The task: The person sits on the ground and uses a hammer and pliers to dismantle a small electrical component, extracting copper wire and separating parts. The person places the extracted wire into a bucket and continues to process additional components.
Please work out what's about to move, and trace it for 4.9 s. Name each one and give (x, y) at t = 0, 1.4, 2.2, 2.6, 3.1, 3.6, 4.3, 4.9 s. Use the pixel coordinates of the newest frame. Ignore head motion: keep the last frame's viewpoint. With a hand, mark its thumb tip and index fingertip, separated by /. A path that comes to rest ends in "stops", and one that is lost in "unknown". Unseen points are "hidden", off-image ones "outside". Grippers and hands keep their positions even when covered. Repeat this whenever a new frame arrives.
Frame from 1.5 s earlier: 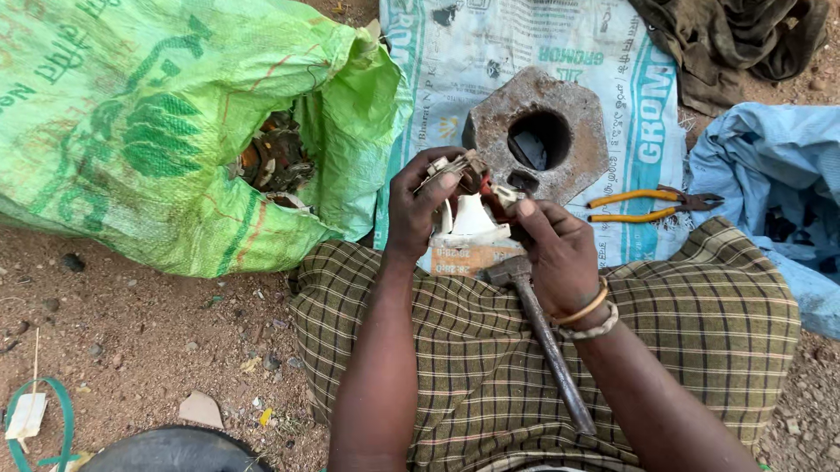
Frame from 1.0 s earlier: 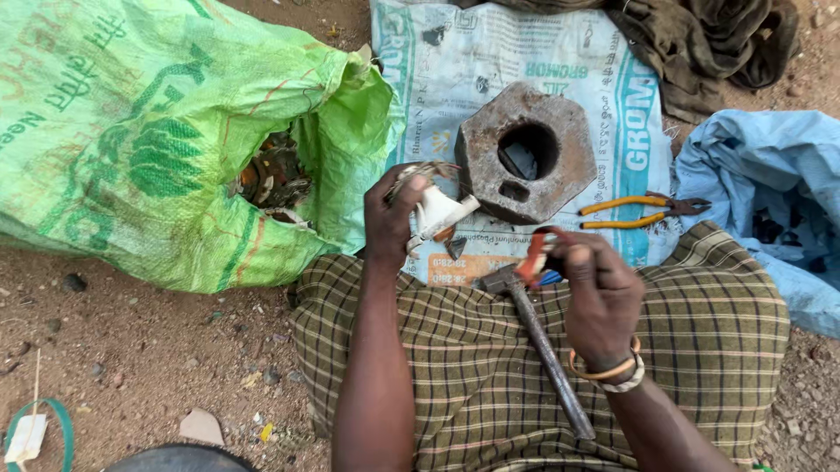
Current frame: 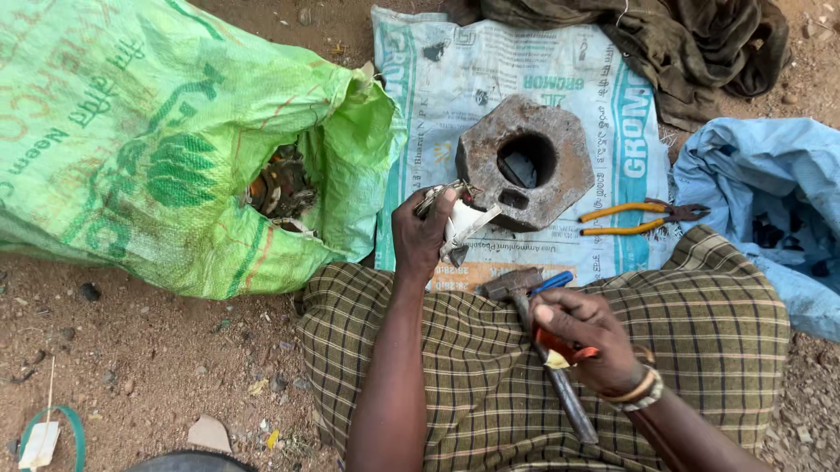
white plastic and metal electrical component: (459, 214) (469, 232) (464, 207) (477, 208) (456, 220) (438, 214) (436, 207) (434, 201)
copper wire coil: hidden hidden hidden (492, 191) (480, 227) (462, 215) hidden hidden
left hand: (449, 191)/(452, 195) (475, 203)/(453, 193) (437, 177)/(451, 176) (459, 198)/(463, 173) (463, 201)/(472, 181) (444, 186)/(451, 179) (476, 172)/(444, 150) (615, 7)/outside
right hand: (547, 309)/(536, 317) (573, 334)/(562, 334) (534, 249)/(538, 214) (488, 238)/(499, 213) (497, 231)/(496, 214) (517, 221)/(523, 189) outside (693, 13)/outside

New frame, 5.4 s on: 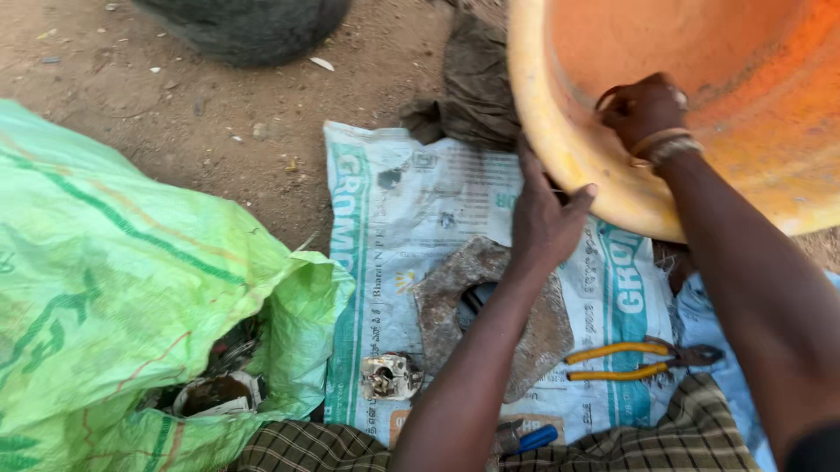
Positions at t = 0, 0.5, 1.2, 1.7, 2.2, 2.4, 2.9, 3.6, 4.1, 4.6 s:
white plastic and metal electrical component: (391, 376) (391, 376) (398, 378) (360, 390) (396, 364) (384, 360) (371, 323) (372, 310) stops
orange plastic basin: (702, 66) (614, 40) (626, 132) stops
small dark metal piece: (428, 402) (428, 402) (428, 402) (426, 402) hidden hidden hidden (479, 417) hidden hidden
left hand: (596, 190)/(523, 131) (635, 108)/(569, 62) (402, 366)/(389, 328) (346, 368)/(341, 343) (399, 354)/(374, 330) (396, 358)/(363, 328) (376, 341)/(336, 317) (456, 390)/(473, 379) (432, 371)/(407, 340) (417, 391)/(405, 374)
right hand: (608, 112)/(618, 102) (600, 161)/(614, 154) outside/(538, 462) (417, 416)/(436, 387) (483, 438)/(481, 410) (468, 422)/(469, 404) (383, 403)/(390, 364) (496, 407)/(472, 388) (803, 430)/(816, 410) outside

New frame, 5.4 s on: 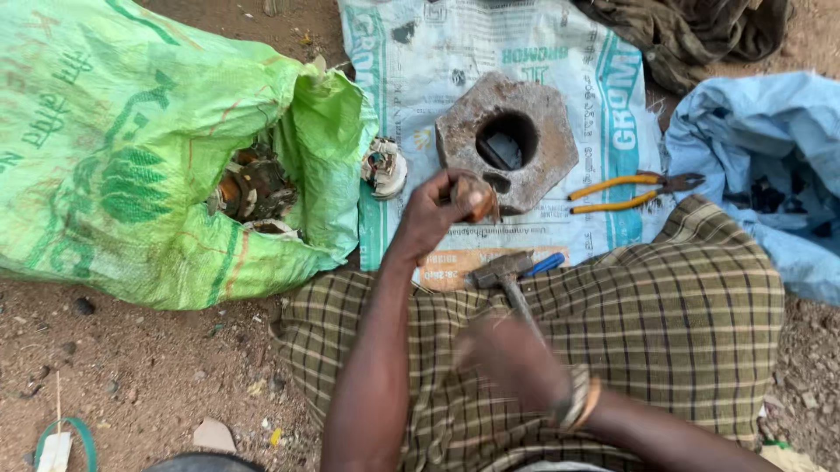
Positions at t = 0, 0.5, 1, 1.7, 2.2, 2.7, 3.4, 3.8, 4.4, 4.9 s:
metal hammer: (525, 315) (527, 327) (531, 296) (492, 240) (480, 239) (511, 323) (494, 323) stops
copper wire coil: (476, 199) (453, 176) (451, 180) (446, 187) (440, 185) (445, 189) (471, 205) (471, 210) (475, 200) (478, 191)
left hand: (483, 202)/(478, 174) (455, 180)/(450, 158) (463, 204)/(450, 162) (462, 207)/(430, 144) (462, 205)/(431, 143) (464, 205)/(446, 173) (481, 214)/(482, 203) (472, 211)/(475, 206) (474, 196)/(465, 210) (471, 198)/(477, 185)
right hand: (491, 356)/(470, 350) (502, 315)/(521, 286) (532, 293)/(548, 232) (498, 226)/(505, 168) (483, 225)/(488, 172) (504, 299)/(503, 274) (513, 202)/(511, 189) (507, 201)/(501, 185) (604, 175)/(617, 161) (573, 229)/(575, 183)

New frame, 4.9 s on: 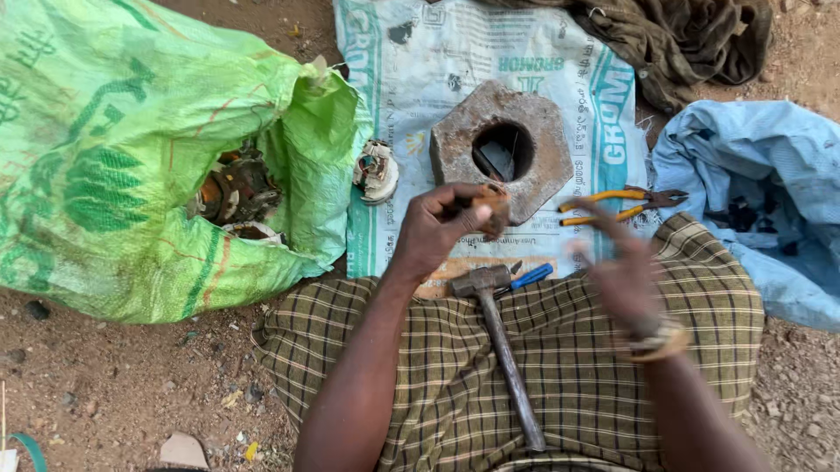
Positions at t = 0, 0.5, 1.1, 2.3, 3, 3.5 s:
copper wire coil: (492, 210) (495, 229) (505, 235) (521, 235) (523, 240) (499, 262)
left hand: (482, 215)/(487, 201) (499, 215)/(497, 213) (503, 227)/(501, 216) (504, 242)/(496, 241) (502, 227)/(498, 220) (492, 229)/(486, 227)
right hand: (579, 251)/(583, 205) (515, 242)/(523, 215) (531, 233)/(523, 218) (538, 231)/(538, 213) (535, 235)/(532, 214) (507, 278)/(501, 269)

